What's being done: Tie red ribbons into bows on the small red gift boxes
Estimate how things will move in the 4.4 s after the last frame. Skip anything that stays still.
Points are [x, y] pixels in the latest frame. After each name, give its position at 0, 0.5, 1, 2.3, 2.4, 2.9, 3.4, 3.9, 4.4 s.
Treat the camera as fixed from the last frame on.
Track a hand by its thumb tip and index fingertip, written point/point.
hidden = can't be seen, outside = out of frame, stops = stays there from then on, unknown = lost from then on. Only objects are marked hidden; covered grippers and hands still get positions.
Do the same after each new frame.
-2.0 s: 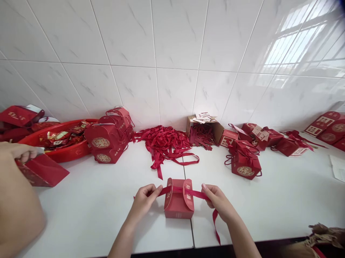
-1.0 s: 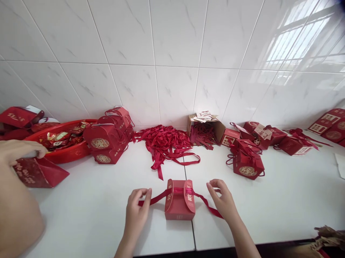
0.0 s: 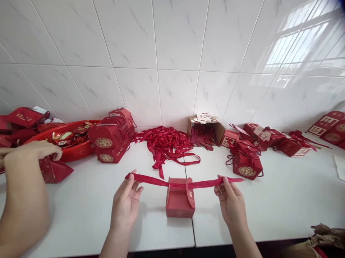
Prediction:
red satin ribbon: [182, 186] [180, 186] [179, 186] [193, 185] [193, 187] [181, 189] stops
left hand: [133, 175]/[135, 171] [159, 151]/[161, 147] [162, 143]/[166, 151] [186, 155]/[183, 170] [188, 157]/[183, 171] [179, 161]/[177, 175] [175, 170]/[179, 173] [135, 196]/[137, 200] [169, 185]/[163, 193]
right hand: [222, 178]/[217, 177] [206, 152]/[201, 152] [205, 152]/[196, 152] [192, 156]/[186, 153] [189, 162]/[182, 160] [193, 170]/[182, 168] [201, 171]/[192, 164] [227, 193]/[224, 189] [195, 191]/[192, 180]

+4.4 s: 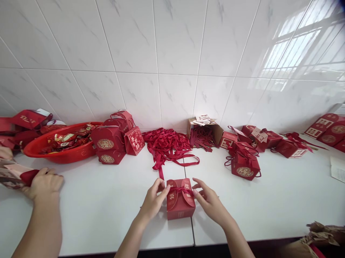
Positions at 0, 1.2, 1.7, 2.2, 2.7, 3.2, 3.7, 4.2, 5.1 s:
small red gift box with rounded flaps: [180, 199] [180, 199] [180, 199] [180, 199] [180, 199] [184, 199] [233, 164] stops
red satin ribbon: [180, 189] [183, 192] [185, 193] [183, 192] [183, 193] [184, 193] [237, 155] stops
red floral tapered gift box: [134, 140] [134, 140] [134, 140] [134, 140] [134, 140] [134, 140] [135, 140] [140, 144] [166, 205]
left hand: [170, 184]/[164, 192] [179, 194]/[187, 194] [178, 195]/[187, 202] [166, 188]/[167, 193] [169, 186]/[165, 195] [173, 188]/[169, 196] [136, 147]/[128, 145] [134, 140]/[132, 143] [164, 203]/[161, 211]
right hand: [195, 190]/[192, 180] [182, 192]/[183, 199] [189, 202]/[192, 200] [200, 193]/[203, 195] [201, 194]/[204, 197] [192, 220]/[191, 178] [231, 176]/[257, 171] [217, 179]/[228, 168] [186, 182]/[174, 189]

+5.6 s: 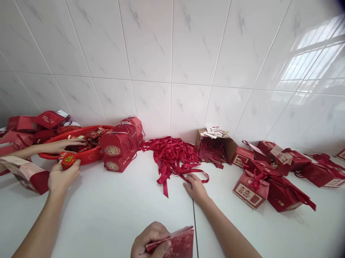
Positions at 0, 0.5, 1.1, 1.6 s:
red floral tapered gift box: [174, 251] [175, 251] outside [178, 256]
red satin ribbon: [203, 179] [203, 177] [218, 195] [200, 185]
right hand: [188, 181]/[185, 179] [197, 196]/[193, 198] [194, 201]/[188, 193] [204, 195]/[203, 197]

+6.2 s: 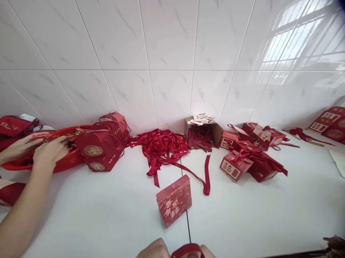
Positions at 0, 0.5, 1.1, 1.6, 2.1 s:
short red handle strap: [188, 249] [207, 230] [227, 210] [196, 191] [189, 189]

